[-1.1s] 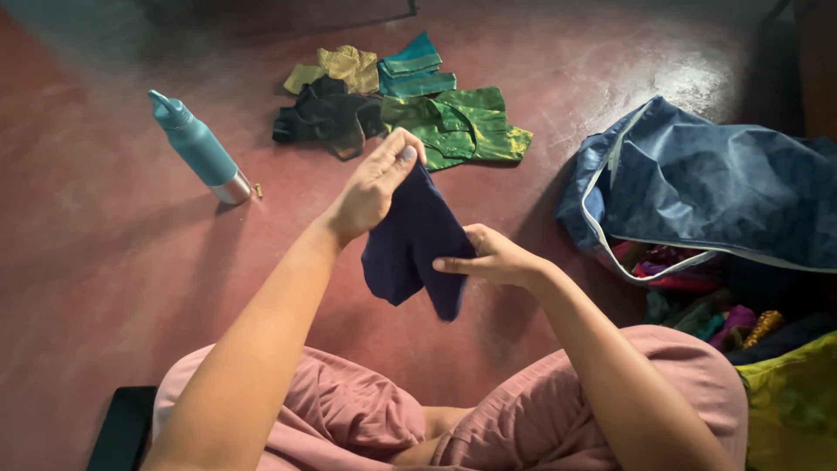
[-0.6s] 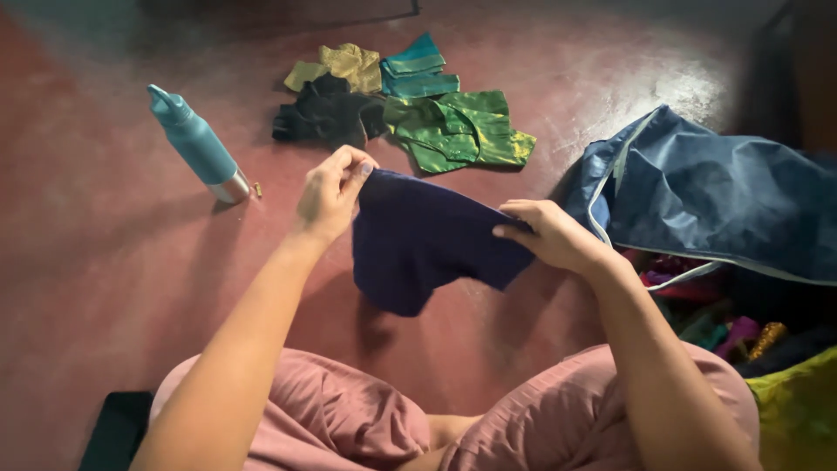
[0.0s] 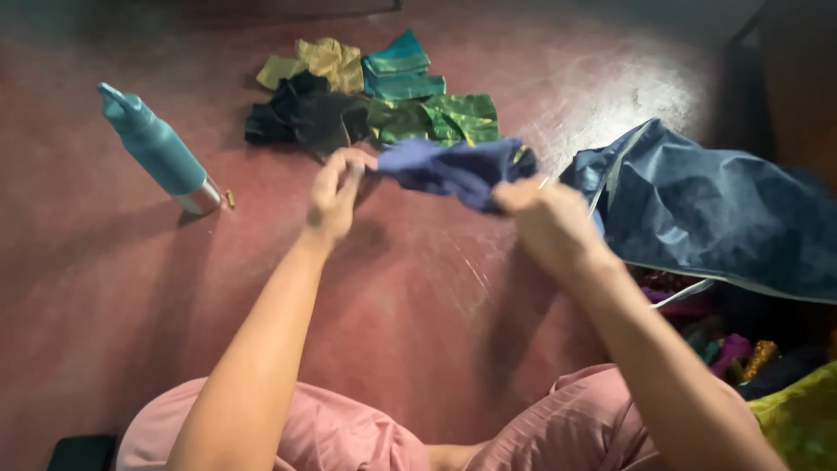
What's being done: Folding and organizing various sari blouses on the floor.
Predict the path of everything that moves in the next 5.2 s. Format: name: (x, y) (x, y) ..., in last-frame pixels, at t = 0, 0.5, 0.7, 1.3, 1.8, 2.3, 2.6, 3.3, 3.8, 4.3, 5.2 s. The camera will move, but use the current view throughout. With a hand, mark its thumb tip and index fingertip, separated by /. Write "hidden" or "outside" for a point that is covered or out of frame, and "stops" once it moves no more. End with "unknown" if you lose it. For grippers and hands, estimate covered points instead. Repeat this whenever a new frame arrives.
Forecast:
navy blue sari blouse: (451, 170) (407, 278) (408, 286) (415, 295) (423, 302) (425, 300) (428, 301) (415, 286) (408, 283) (412, 288) (394, 270)
left hand: (357, 163)/(367, 168) (359, 316)/(359, 305) (361, 323)/(364, 307) (403, 329)/(407, 320) (395, 320)/(402, 324) (398, 326)/(399, 313) (398, 329)/(397, 315) (378, 319)/(385, 301) (393, 339)/(399, 333) (369, 339)/(381, 341) (403, 325)/(401, 315)
right hand: (517, 208)/(510, 209) (447, 357)/(444, 352) (442, 372)/(454, 360) (472, 320)/(479, 324) (459, 254)/(467, 260) (452, 233)/(457, 237) (469, 258)/(477, 259) (465, 249)/(472, 240) (445, 321)/(455, 309) (466, 329)/(470, 316) (436, 344)/(428, 329)

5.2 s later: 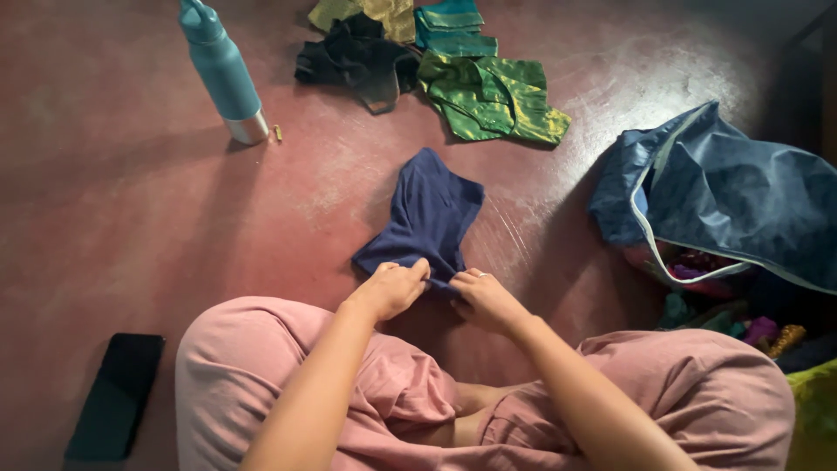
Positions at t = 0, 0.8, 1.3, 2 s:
navy blue sari blouse: (425, 229) (421, 246) (435, 237) (463, 251)
left hand: (427, 283)/(425, 274) (400, 242)/(385, 222) (394, 272)/(373, 245) (380, 229)/(386, 238)
right hand: (457, 306)/(451, 290) (437, 238)/(441, 225) (412, 299)/(409, 247) (488, 219)/(466, 229)

